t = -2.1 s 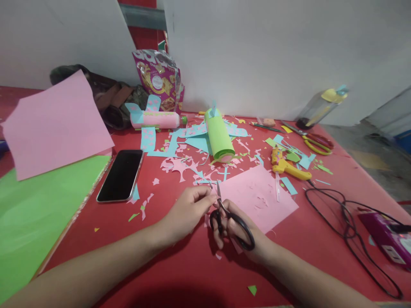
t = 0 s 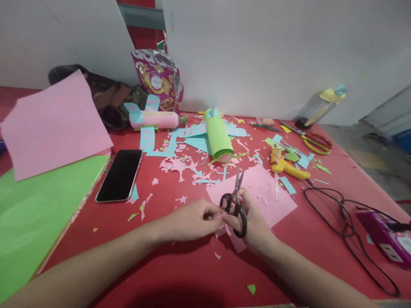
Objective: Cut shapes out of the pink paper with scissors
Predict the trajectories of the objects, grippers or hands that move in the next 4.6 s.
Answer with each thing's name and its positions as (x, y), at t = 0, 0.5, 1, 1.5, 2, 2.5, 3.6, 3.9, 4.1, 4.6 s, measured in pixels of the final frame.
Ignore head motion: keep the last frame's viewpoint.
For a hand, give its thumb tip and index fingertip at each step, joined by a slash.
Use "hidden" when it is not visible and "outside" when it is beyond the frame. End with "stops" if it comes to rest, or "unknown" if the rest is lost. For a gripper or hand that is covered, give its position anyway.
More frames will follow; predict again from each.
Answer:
black-handled scissors: (236, 202) (234, 202) (236, 201) (223, 211) stops
small pink paper piece: (222, 217) (221, 213) (222, 208) (203, 173) (210, 185) stops
left hand: (222, 218)/(217, 234) (218, 208)/(213, 217) (221, 206)/(216, 219) (203, 170)/(198, 184) (212, 184)/(202, 197) (212, 185)/(204, 198) stops
right hand: (219, 216)/(235, 204) (219, 217)/(234, 205) (221, 213)/(236, 203) (224, 230)/(222, 213) (231, 230)/(223, 216) (232, 228)/(224, 216) (236, 229)/(225, 217) (234, 229)/(224, 218) (235, 227)/(224, 218) (233, 224)/(226, 219)

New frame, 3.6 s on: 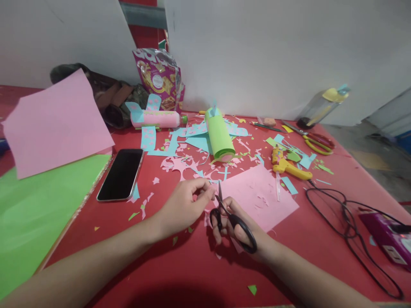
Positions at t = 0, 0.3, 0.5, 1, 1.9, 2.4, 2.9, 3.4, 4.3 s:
black-handled scissors: (225, 213) (225, 212) (225, 213) (225, 212) (224, 211) (223, 211) (223, 212) (222, 211) (244, 199)
small pink paper piece: (214, 190) (214, 190) (213, 190) (212, 188) (213, 189) (214, 191) (214, 192) (209, 186) (224, 207)
left hand: (215, 188)/(207, 202) (215, 188)/(207, 201) (214, 188)/(207, 201) (214, 186)/(206, 200) (217, 187)/(208, 203) (217, 188)/(212, 205) (215, 188)/(212, 206) (212, 183)/(205, 199) (224, 201)/(220, 217)
right hand: (238, 229)/(226, 217) (236, 229)/(225, 218) (236, 227)/(225, 218) (234, 224)/(227, 219) (230, 223)/(225, 217) (230, 222)/(225, 217) (228, 222)/(224, 218) (225, 222)/(223, 217) (227, 208)/(241, 200)

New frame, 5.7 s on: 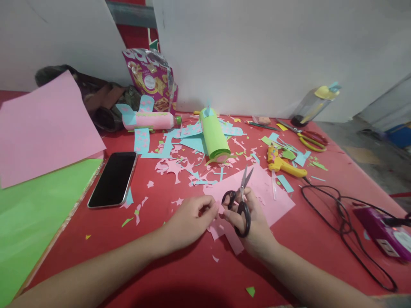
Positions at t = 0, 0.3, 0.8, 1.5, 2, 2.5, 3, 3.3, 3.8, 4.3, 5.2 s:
black-handled scissors: (240, 199) (237, 201) (236, 201) (237, 199) (235, 200) (233, 201) stops
right hand: (222, 210)/(237, 201) (219, 212)/(234, 202) (221, 214)/(234, 202) (221, 209)/(236, 202) (219, 212)/(235, 202) (217, 216)/(233, 202) stops

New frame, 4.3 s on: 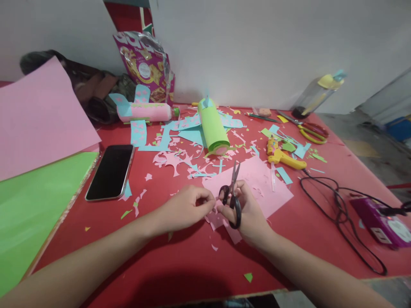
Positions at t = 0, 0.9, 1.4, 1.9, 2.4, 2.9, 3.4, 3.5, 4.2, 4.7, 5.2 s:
right hand: (216, 208)/(231, 195) (215, 208)/(232, 195) (215, 208)/(232, 195) (221, 199)/(235, 191) (221, 199)/(234, 191) (220, 202)/(234, 193) (220, 203)/(234, 192) (219, 203)/(234, 192) (218, 203)/(234, 192) (220, 201)/(234, 193) (222, 199)/(235, 191)

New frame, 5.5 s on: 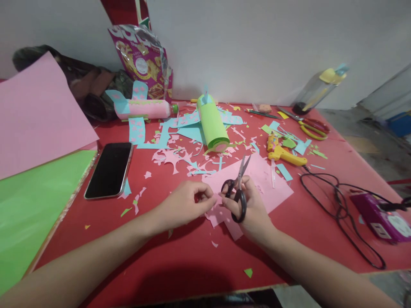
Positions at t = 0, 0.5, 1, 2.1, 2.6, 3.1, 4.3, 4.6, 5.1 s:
black-handled scissors: (238, 187) (234, 189) (235, 189) (234, 189) (237, 187) (238, 187) (219, 202) stops
small pink paper piece: (218, 198) (217, 199) (217, 200) (217, 200) (218, 198) (219, 198) (207, 180) (208, 181) (209, 183)
left hand: (217, 199)/(210, 210) (217, 199)/(211, 210) (214, 196)/(208, 210) (218, 200)/(212, 212) (219, 198)/(212, 209) (219, 198)/(213, 210) (209, 179)/(203, 189) (211, 181)/(205, 192) (210, 183)/(203, 196)
right hand: (221, 197)/(235, 189) (218, 201)/(235, 190) (220, 203)/(236, 191) (217, 203)/(233, 191) (221, 199)/(236, 190) (221, 198)/(236, 190) (220, 214)/(224, 205) stops

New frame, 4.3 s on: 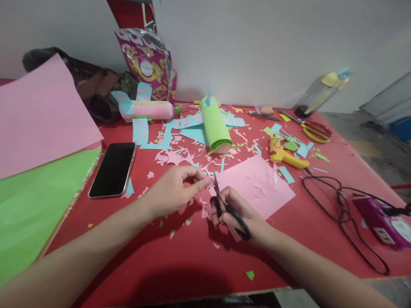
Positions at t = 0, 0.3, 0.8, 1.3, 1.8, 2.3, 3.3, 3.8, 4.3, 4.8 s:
black-handled scissors: (222, 204) (221, 204) (221, 203) (220, 204) (219, 205) (238, 190) stops
small pink paper piece: (210, 181) (210, 182) (211, 184) (213, 186) (214, 188) (219, 202) stops
left hand: (212, 180)/(206, 190) (213, 182)/(208, 193) (213, 184)/(206, 197) (214, 185)/(207, 197) (214, 186)/(205, 198) (221, 199)/(214, 212) (224, 201)/(216, 213) stops
right hand: (223, 215)/(226, 206) (223, 217)/(224, 208) (225, 215)/(225, 209) (225, 214)/(223, 212) (221, 214)/(222, 212) (225, 201)/(237, 192) stops

